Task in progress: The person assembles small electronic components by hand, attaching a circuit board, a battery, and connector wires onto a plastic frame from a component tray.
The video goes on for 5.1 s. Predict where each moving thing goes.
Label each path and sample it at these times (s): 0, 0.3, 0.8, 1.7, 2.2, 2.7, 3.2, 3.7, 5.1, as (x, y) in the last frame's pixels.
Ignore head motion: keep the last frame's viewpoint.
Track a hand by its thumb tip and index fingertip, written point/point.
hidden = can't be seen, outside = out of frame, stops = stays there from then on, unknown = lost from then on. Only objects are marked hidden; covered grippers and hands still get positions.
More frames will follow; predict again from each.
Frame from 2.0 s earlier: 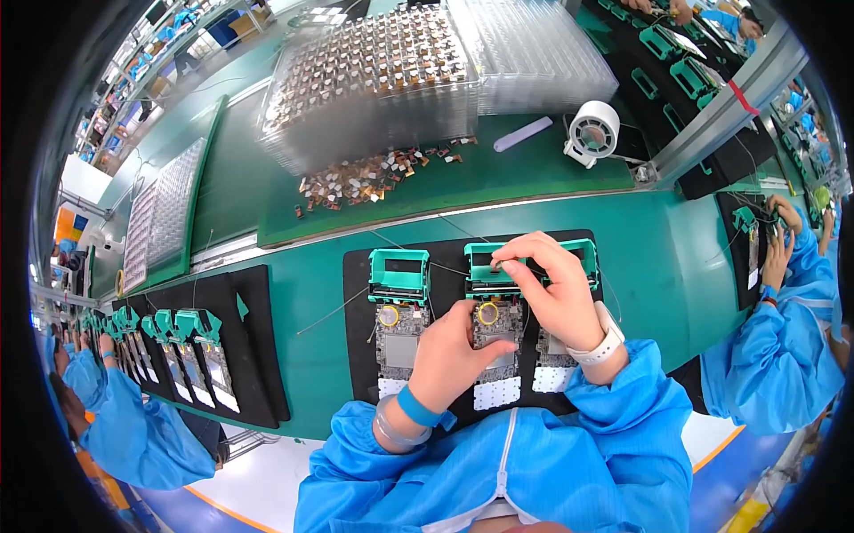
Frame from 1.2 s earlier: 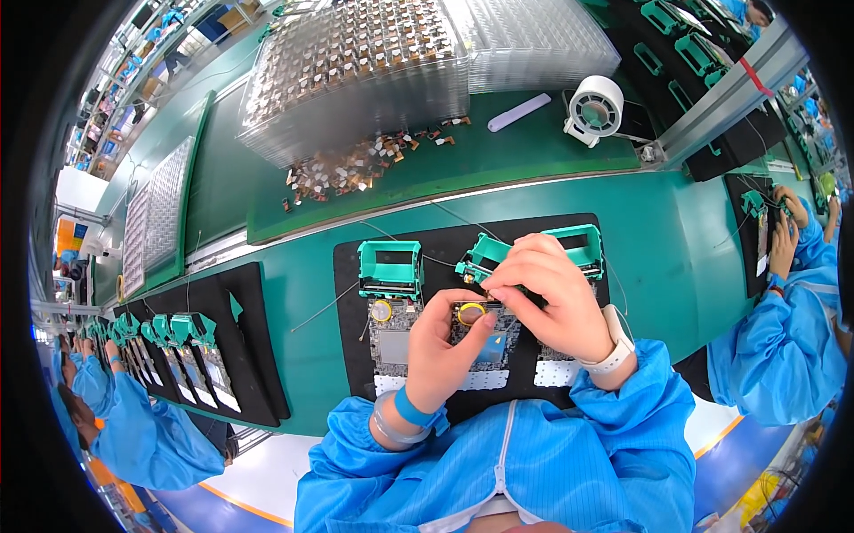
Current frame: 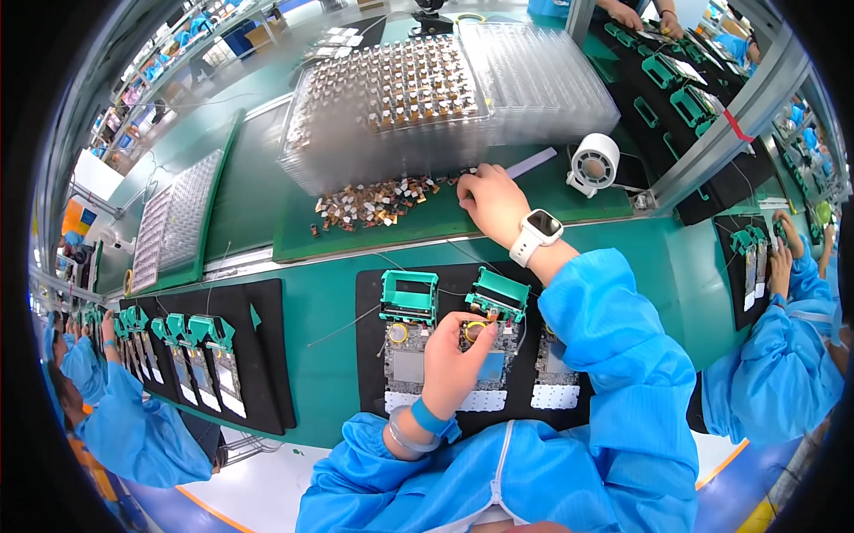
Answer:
circuit board with green frame: (407, 340) (407, 340) (407, 340) (407, 340) (407, 340) (407, 340) (407, 340) (557, 307) (717, 283)
circuit board with green frame: (488, 337) (487, 336) (487, 336) (487, 336) (487, 336) (487, 336) (487, 336) (621, 299) (735, 272)
circuit board with green frame: (556, 349) (556, 349) (561, 344) (546, 338) (542, 343) (542, 343) (549, 321) (664, 282) (751, 267)
black foam mat: (474, 346) (474, 346) (474, 346) (474, 346) (474, 346) (474, 346) (474, 346) (595, 306) (727, 284)
circuit board with green frame: (166, 357) (166, 357) (166, 357) (166, 357) (166, 357) (166, 357) (166, 357) (199, 359) (322, 370)
circuit board with green frame: (194, 360) (194, 360) (194, 360) (194, 360) (194, 360) (194, 360) (194, 360) (236, 356) (393, 361)
circuit board with green frame: (223, 364) (223, 364) (223, 364) (223, 364) (223, 364) (223, 364) (223, 364) (291, 355) (482, 355)
black foam mat: (207, 354) (207, 354) (207, 354) (207, 354) (207, 354) (207, 354) (207, 354) (266, 352) (415, 348)
small flex connector: hidden (470, 236) (473, 239) (568, 313) (567, 316) (566, 318) hidden hidden hidden
left hand: (494, 328)/(483, 321) (514, 349)/(507, 330) (553, 349)/(532, 325) (555, 338)/(545, 317) (557, 341)/(546, 320) (556, 338)/(544, 321) (445, 376)/(436, 342) (198, 393)/(188, 400) (289, 365)/(293, 365)
right hand: (467, 200)/(467, 194) (519, 250)/(518, 243) (476, 245)/(483, 244) (576, 321)/(570, 311) (574, 325)/(568, 313) (572, 331)/(569, 308) (600, 303)/(603, 297) (688, 282)/(689, 275) (562, 326)/(570, 333)

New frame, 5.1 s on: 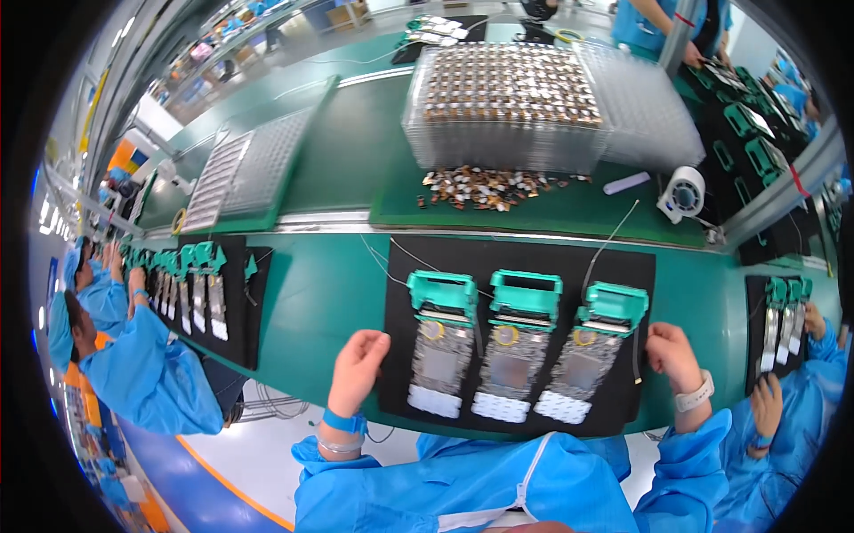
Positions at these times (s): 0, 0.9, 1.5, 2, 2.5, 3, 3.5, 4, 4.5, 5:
circuit board with green frame: (439, 346) (497, 324) (491, 316) (492, 317) (492, 319) (492, 321) (498, 317) (495, 318) (483, 318) (483, 318)
circuit board with green frame: (515, 346) (561, 329) (561, 329) (561, 329) (561, 329) (561, 329) (561, 329) (561, 329) (579, 338) (582, 304)
circuit board with green frame: (588, 353) (622, 362) stops
black foam mat: (515, 340) (544, 335) stops
small flex connector: hidden (495, 204) (498, 249) (492, 305) (493, 305) (495, 316) hidden hidden hidden hidden
small flex connector: hidden hidden hidden hidden hidden hidden hidden (489, 188) (565, 269) (572, 299)
left hand: (381, 337)/(382, 337) (505, 325)/(489, 309) (496, 325)/(487, 304) (498, 326)/(487, 306) (499, 330)/(487, 308) (494, 331)/(483, 315) (497, 325)/(487, 309) (502, 318)/(484, 306) (563, 367)/(544, 343) (562, 327)/(549, 303)
right hand: (643, 342)/(649, 348) (501, 209)/(508, 205) (507, 249)/(495, 239) (512, 315)/(494, 297) (508, 310)/(495, 300) (513, 323)/(496, 306) (497, 198)/(499, 196) (491, 188)/(493, 184) (582, 276)/(576, 262) (592, 301)/(583, 290)

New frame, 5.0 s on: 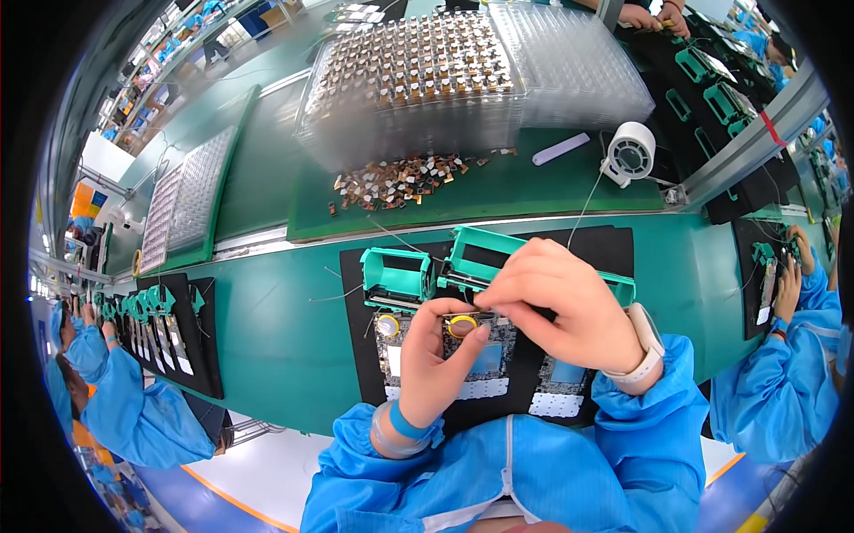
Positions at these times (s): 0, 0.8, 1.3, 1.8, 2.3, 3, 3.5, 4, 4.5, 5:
circuit board with green frame: (571, 360) (571, 360) (571, 360) (571, 360) (571, 360) (575, 340) (571, 324) (575, 322) (581, 323) (587, 324)
small flex connector: hidden hidden hidden hidden (402, 188) (553, 266) (577, 314) (574, 317) (576, 318) (578, 327)
left hand: (487, 331)/(467, 305) (485, 335)/(465, 312) (480, 333)/(464, 315) (487, 330)/(471, 315) (508, 340)/(477, 308) (572, 351)/(551, 318) (570, 342)/(559, 315) (569, 342)/(558, 319) unknown
right hand: (507, 305)/(489, 296) (504, 324)/(478, 313) (499, 327)/(479, 310) (445, 229)/(438, 217) (412, 196)/(412, 192) (566, 270)/(559, 258) (590, 322)/(586, 309) (588, 324)/(582, 310) (588, 325)/(584, 311) (590, 336)/(588, 311)

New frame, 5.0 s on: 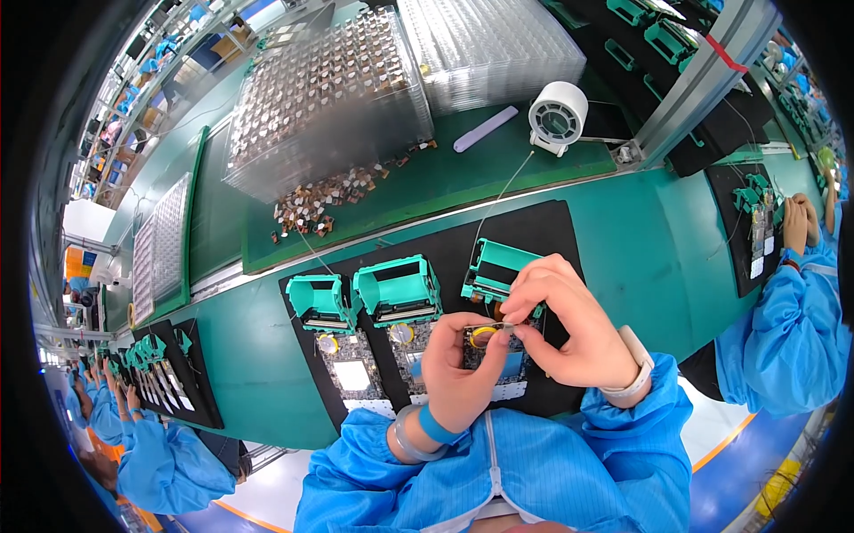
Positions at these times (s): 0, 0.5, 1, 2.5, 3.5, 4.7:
circuit board with green frame: (339, 348) (339, 348) (346, 349) (637, 272) stops
circuit board with green frame: (412, 334) (412, 334) (422, 335) (682, 273) stops
circuit board with green frame: (499, 328) (504, 320) (508, 316) (719, 274) stops
black foam mat: (427, 326) (427, 326) (432, 332) (655, 286) stops
circuit board with green frame: (138, 380) (138, 380) (138, 380) (380, 353) (327, 335) (343, 341)
small flex connector: hidden hidden hidden (384, 240) (329, 326) hidden
left hand: (506, 337)/(487, 319) (507, 329)/(489, 295) (318, 356)/(311, 358) (393, 342)/(371, 342) (353, 339)/(335, 323) (352, 331)/(337, 325)
right hand: (525, 332)/(509, 309) (530, 309)/(538, 256) (571, 291)/(587, 296) (388, 237)/(390, 230) (345, 327)/(330, 320) (324, 225)/(325, 217)

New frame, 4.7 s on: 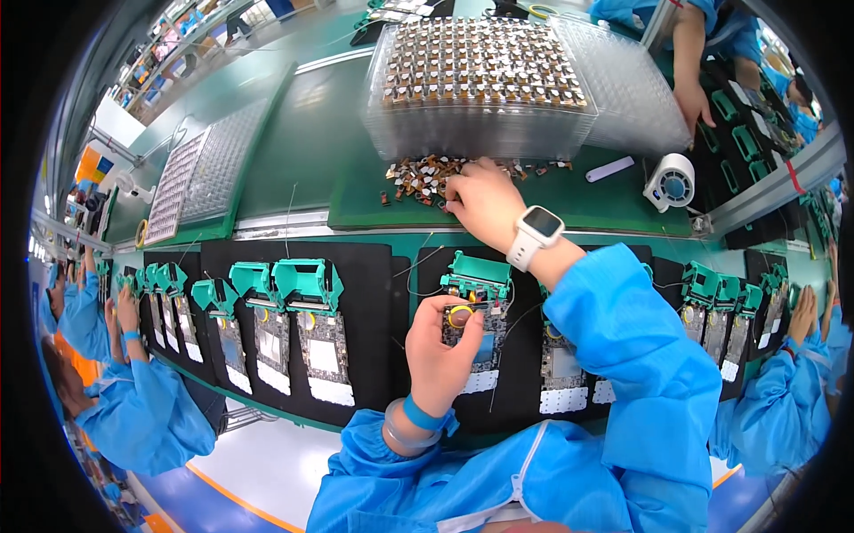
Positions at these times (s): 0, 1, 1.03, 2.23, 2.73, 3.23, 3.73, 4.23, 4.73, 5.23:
circuit board with green frame: (562, 349) (560, 336) (561, 335) (556, 335) (555, 336) (554, 338) (545, 330) (551, 324) stops
circuit board with green frame: (611, 366) (611, 366) (611, 366) (611, 366) (611, 366) (611, 366) (611, 366) (611, 366) (626, 334) (617, 338)
small flex connector: hidden (565, 194) (564, 193) (569, 319) (571, 323) hidden hidden hidden hidden hidden
small flex connector: hidden hidden hidden (569, 200) (569, 200) (569, 200) (571, 204) (655, 281) (660, 310) (657, 320)
left hand: (481, 315)/(463, 306) (566, 359)/(533, 333) (567, 359)/(534, 333) (565, 340)/(555, 318) (563, 337)/(556, 321) (560, 336)/(551, 321) (547, 320)/(536, 303) (615, 350)/(594, 324) (619, 341)/(609, 301) (621, 346)/(620, 322)
right hand: (450, 203)/(455, 196) (570, 193)/(566, 188) (570, 193)/(566, 188) (584, 326)/(577, 314) (583, 332)/(577, 314) (584, 290)/(577, 261) (579, 209)/(576, 206) (651, 288)/(651, 276) (651, 320)/(650, 310) (645, 329)/(648, 320)

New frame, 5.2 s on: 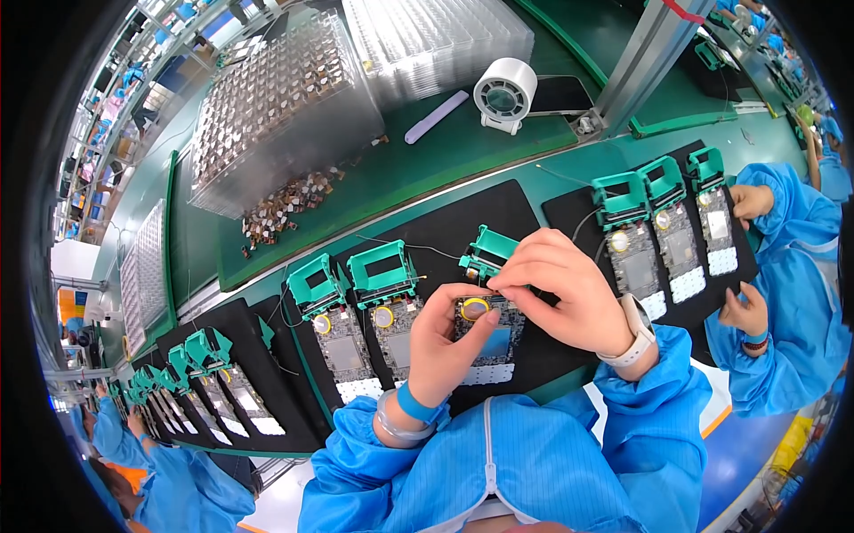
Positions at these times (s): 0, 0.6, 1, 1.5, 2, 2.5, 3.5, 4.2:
circuit board with green frame: (334, 330) (334, 330) (334, 330) (334, 330) (334, 330) (604, 238) (572, 290) (572, 290)
circuit board with green frame: (394, 321) (394, 321) (394, 321) (394, 321) (394, 321) (650, 240) (659, 242) (659, 242)
circuit board with green frame: (488, 310) (490, 311) (489, 312) (490, 318) (481, 310) (694, 234) (698, 243) (698, 243)
black foam mat: (427, 301) (427, 301) (427, 301) (427, 301) (443, 312) (640, 240) (575, 320) (575, 320)
circuit board with green frame: (190, 405) (190, 405) (190, 405) (190, 405) (190, 405) (190, 405) (184, 404) (322, 367)
circuit board with green frame: (213, 389) (213, 389) (213, 389) (213, 389) (213, 389) (213, 389) (204, 393) (395, 329)
circuit board with green frame: (236, 381) (236, 381) (236, 381) (236, 381) (236, 381) (236, 381) (222, 391) (428, 340)
black foam mat: (232, 377) (232, 377) (232, 377) (232, 377) (232, 377) (232, 377) (241, 388) (400, 331)
small flex connector: (491, 289) (492, 291) (494, 300) (494, 307) hidden hidden hidden hidden
left hand: (498, 319)/(486, 291) (499, 317)/(486, 292) (498, 314)/(486, 294) (496, 317)/(483, 299) (473, 336)/(433, 286) (244, 394)/(234, 384) (198, 427)/(192, 420) (343, 360)/(317, 354)
right hand: (510, 294)/(500, 286) (510, 295)/(501, 287) (513, 308)/(499, 294) (512, 312)/(500, 294) (567, 282)/(569, 259) (723, 213)/(732, 201) (308, 368)/(337, 372) (574, 210)/(573, 187)

